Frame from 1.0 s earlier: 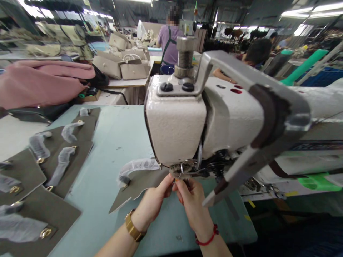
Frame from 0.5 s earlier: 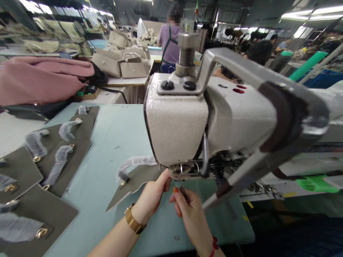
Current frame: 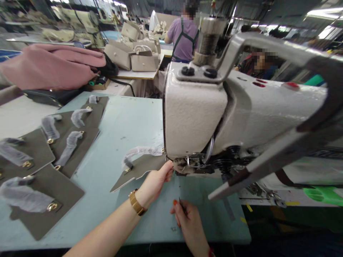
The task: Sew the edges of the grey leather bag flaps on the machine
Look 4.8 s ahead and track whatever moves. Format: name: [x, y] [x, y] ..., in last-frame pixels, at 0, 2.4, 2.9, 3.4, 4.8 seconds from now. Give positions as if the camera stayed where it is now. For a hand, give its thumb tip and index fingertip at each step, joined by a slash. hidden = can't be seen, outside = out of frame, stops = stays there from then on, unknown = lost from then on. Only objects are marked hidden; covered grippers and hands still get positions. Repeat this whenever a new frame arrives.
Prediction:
grey leather bag flap with wrapped handle: [146, 165] [156, 221] [171, 212] [175, 224] [170, 200]
small dark thread snips: [183, 207] [184, 181] [196, 195] [197, 217] [191, 190]
left hand: [173, 161]/[165, 174] [176, 170]/[173, 161] [157, 175]/[159, 162] unknown
right hand: [175, 200]/[172, 215] [173, 176]/[179, 189] [182, 195]/[195, 206] [182, 206]/[188, 223] [177, 183]/[175, 195]

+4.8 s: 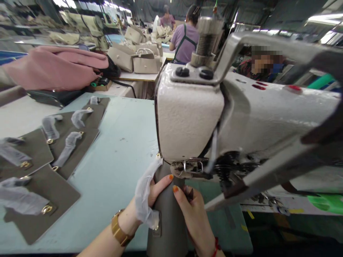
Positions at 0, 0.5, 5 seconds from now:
grey leather bag flap with wrapped handle: [167, 206] [163, 197] hidden
small dark thread snips: [189, 195] [185, 187] [182, 199]
left hand: [172, 174]/[174, 170] [176, 163]/[180, 158] unknown
right hand: [175, 188]/[173, 200] [174, 180]/[170, 182] [173, 191]/[165, 204]

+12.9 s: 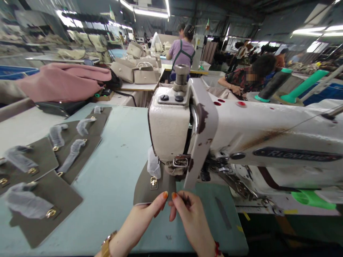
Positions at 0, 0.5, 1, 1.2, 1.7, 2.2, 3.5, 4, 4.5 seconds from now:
grey leather bag flap with wrapped handle: [156, 178] [156, 176] [154, 173] [154, 170] [152, 166] hidden [145, 176] [138, 186] [135, 182]
small dark thread snips: [186, 203] [188, 208] [178, 223] [178, 223] [178, 224] [177, 224] [176, 183] [184, 183] [184, 206]
left hand: [165, 192]/[157, 213] [164, 187]/[157, 208] [164, 178]/[158, 195] [164, 175]/[158, 192] [164, 171]/[162, 186] unknown
right hand: [173, 191]/[172, 212] [178, 198]/[174, 213] [179, 214]/[177, 222] [179, 214]/[178, 223] [179, 214]/[178, 223] [179, 214]/[178, 222] [168, 175]/[167, 191] [173, 178]/[173, 185] [173, 201]/[169, 204]

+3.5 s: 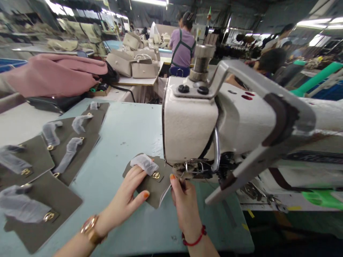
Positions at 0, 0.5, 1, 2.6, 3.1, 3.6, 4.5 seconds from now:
grey leather bag flap with wrapped handle: [149, 177] [141, 188] [138, 184] [132, 176] [131, 170] [140, 166] hidden
small dark thread snips: [182, 185] [190, 184] [191, 208] [188, 196] [188, 186] [186, 183] [189, 202]
left hand: [147, 192]/[152, 171] [166, 195]/[170, 168] [166, 190]/[168, 175] [169, 179]/[169, 172] [165, 170]/[164, 157] [165, 167]/[162, 163] unknown
right hand: [173, 176]/[172, 193] [178, 179]/[177, 186] [180, 203]/[175, 205] [177, 187]/[173, 205] [177, 177]/[175, 193] [175, 172]/[170, 188] [180, 191]/[176, 206]

